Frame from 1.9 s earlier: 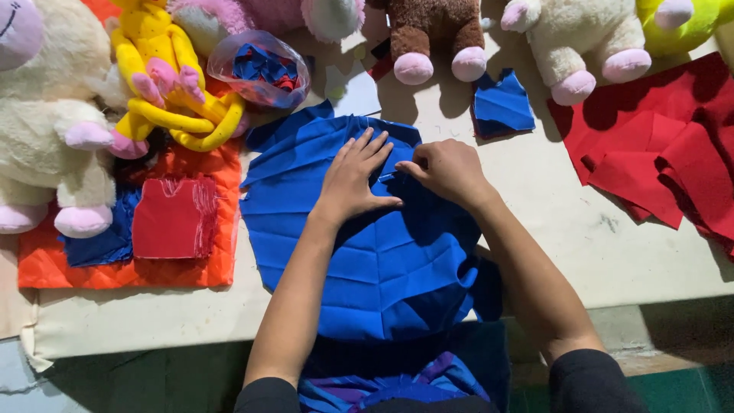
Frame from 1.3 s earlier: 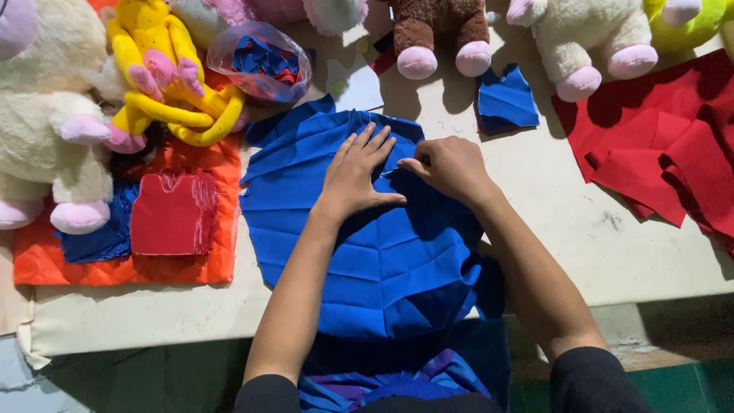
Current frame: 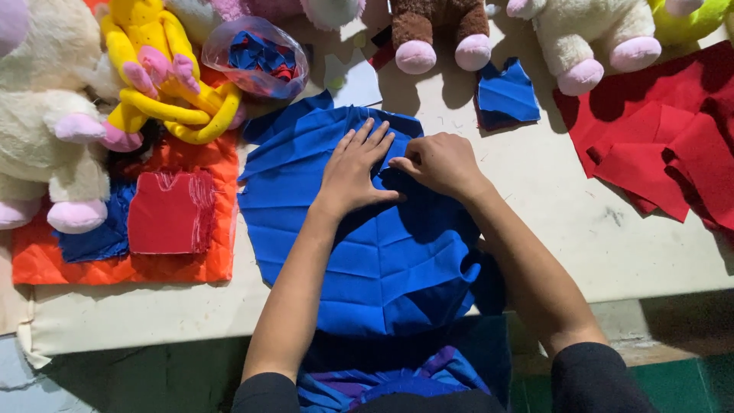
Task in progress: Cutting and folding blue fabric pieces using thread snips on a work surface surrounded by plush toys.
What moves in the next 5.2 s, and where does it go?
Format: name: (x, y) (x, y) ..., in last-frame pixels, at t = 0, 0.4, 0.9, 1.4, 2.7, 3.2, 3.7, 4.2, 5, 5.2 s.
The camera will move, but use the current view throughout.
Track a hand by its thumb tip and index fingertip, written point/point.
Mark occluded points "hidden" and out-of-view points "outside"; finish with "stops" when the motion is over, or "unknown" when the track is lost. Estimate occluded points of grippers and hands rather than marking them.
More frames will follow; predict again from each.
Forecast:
large blue fabric piece: (360, 229) (359, 228) (362, 228) (368, 226) (367, 222) (377, 224) (379, 226) stops
black thread snips: hidden hidden (396, 166) (451, 118) (459, 109) (447, 118) (452, 114) (456, 117) (466, 104) (462, 106)
left hand: (398, 201)/(394, 135) (396, 200)/(394, 135) (399, 203)/(394, 135) (409, 202)/(393, 132) (388, 130)/(370, 102) (393, 144)/(401, 108) (396, 128)/(388, 111) (423, 120)/(427, 70) (429, 138)/(428, 124) (415, 132)/(408, 118)
right hand: (396, 159)/(411, 163) (394, 160)/(410, 164) (398, 153)/(413, 163) (435, 136)/(446, 134) (448, 118)/(431, 117) (428, 138)/(426, 133) (425, 128)/(437, 136) (429, 126)/(440, 135) (436, 113)/(435, 120) (429, 114)/(429, 122)

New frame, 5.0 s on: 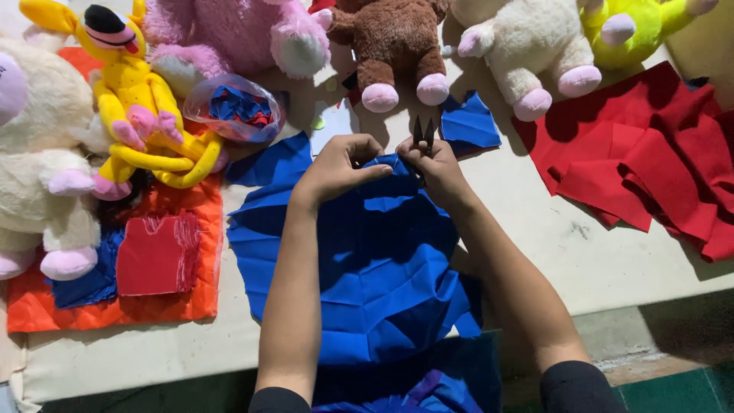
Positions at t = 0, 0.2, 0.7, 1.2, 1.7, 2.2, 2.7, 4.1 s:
black thread snips: (423, 138) (419, 140) (405, 148) (401, 153) (394, 160) (380, 164) (375, 164) (407, 141)
left hand: (390, 171)/(389, 158) (380, 165)/(372, 153) (375, 166)/(373, 151) (373, 165)/(368, 150) (366, 161)/(359, 149) (371, 164)/(360, 155) (373, 170)/(361, 155) (371, 162)/(361, 154)
right hand: (397, 147)/(397, 154) (390, 149)/(391, 156) (406, 134)/(392, 162) (384, 170)/(382, 169) (395, 147)/(392, 180) (385, 157)/(391, 187) (385, 158)/(388, 180) (390, 159)/(398, 159)

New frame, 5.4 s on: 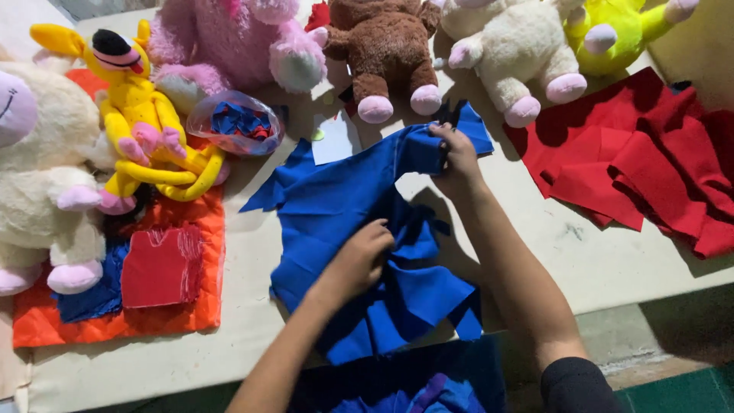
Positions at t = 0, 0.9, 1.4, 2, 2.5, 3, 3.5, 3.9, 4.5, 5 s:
large blue fabric piece: (356, 229) (308, 200) (304, 193) stops
black thread snips: (443, 124) (418, 157) (414, 149) (412, 142) (426, 146) (422, 149) (408, 153) (393, 168) (387, 179) (387, 178)
left hand: (382, 256)/(393, 248) (337, 170)/(373, 166) (340, 159)/(335, 167) (309, 134)/(300, 112) (352, 161)/(347, 137) (354, 162)/(363, 143) (373, 170)/(364, 151) (373, 158)/(351, 130) (378, 173)/(349, 131) (377, 174)/(341, 128)
right hand: (431, 121)/(437, 121) (398, 161)/(408, 169) (387, 154)/(389, 158) (387, 140)/(387, 148) (403, 138)/(401, 138) (397, 148)/(399, 146) (376, 148)/(388, 152) (399, 160)/(388, 175) (389, 173)/(380, 187) (390, 175)/(381, 185)

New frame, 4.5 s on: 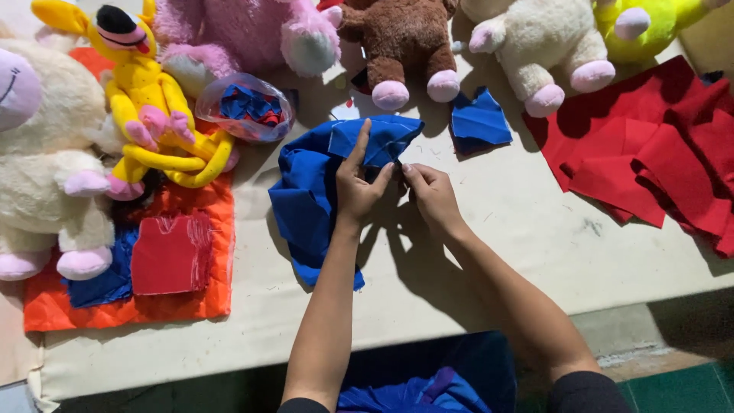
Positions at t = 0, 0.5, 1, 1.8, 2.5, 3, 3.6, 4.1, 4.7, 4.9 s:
left hand: (394, 163)/(366, 119) (392, 165)/(357, 116) (392, 166)/(353, 114) (396, 167)/(352, 112) (396, 165)/(356, 115) (392, 162)/(358, 120) (397, 164)/(358, 120) (389, 158)/(362, 124) stops

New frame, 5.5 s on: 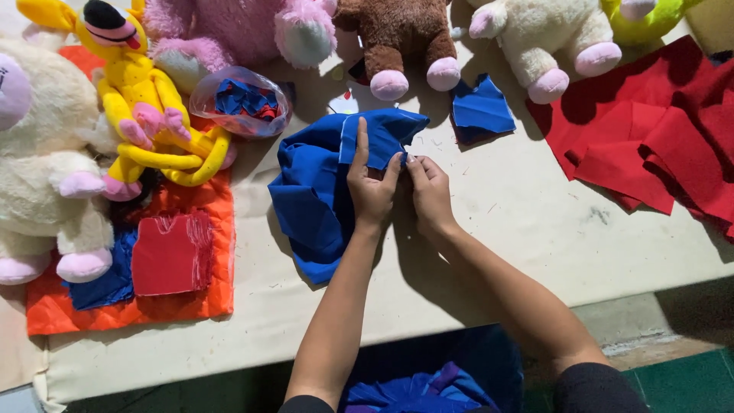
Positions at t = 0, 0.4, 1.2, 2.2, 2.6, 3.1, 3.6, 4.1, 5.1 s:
large blue fabric piece: (323, 178) (317, 175) (316, 171) (304, 178) stops
black thread snips: (407, 158) (420, 143) (396, 157) (384, 169) stops
left hand: (398, 155)/(357, 119) (370, 152)/(345, 113) (356, 150)/(347, 132) (366, 160)/(357, 136) (367, 161)/(355, 134) (370, 164)/(352, 131) (372, 166)/(354, 133) stops
right hand: (409, 155)/(402, 171) (424, 147)/(419, 139) (381, 168)/(372, 129) (388, 166)/(380, 187) (390, 163)/(380, 178) (387, 164)/(381, 173) (389, 163)/(383, 175) (390, 163)/(387, 177) (387, 164)/(388, 179)

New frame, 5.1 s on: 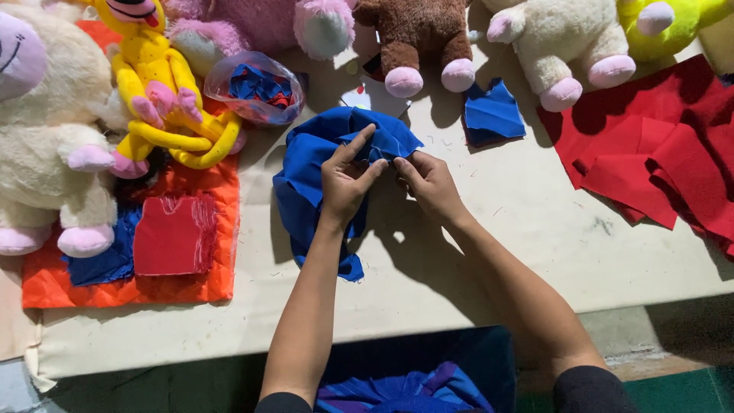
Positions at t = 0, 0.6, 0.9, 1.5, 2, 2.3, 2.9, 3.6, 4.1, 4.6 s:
large blue fabric piece: (319, 170) (320, 170) (321, 170) (323, 171) (332, 175) (332, 175) (327, 173) (332, 164) (418, 154) (395, 176)
black thread snips: (395, 162) (394, 162) (393, 163) (394, 165) (436, 141) (432, 139) (428, 136) (420, 149) (548, 135) (456, 148)
left hand: (385, 162)/(368, 123) (390, 169)/(375, 128) (392, 172)/(381, 129) (397, 181)/(384, 127) (369, 185)/(370, 150) (328, 177)/(339, 155) (393, 169)/(390, 198) (386, 169)/(376, 146) (360, 121)/(356, 119) (357, 175)/(378, 164)
right hand: (397, 159)/(396, 175) (396, 155)/(400, 177) (395, 156)/(402, 179) (395, 165)/(402, 183) (424, 151)/(422, 152) (424, 146)/(424, 144) (414, 138)/(418, 127) (424, 134)/(401, 128) (490, 132)/(505, 107) (448, 165)/(442, 138)

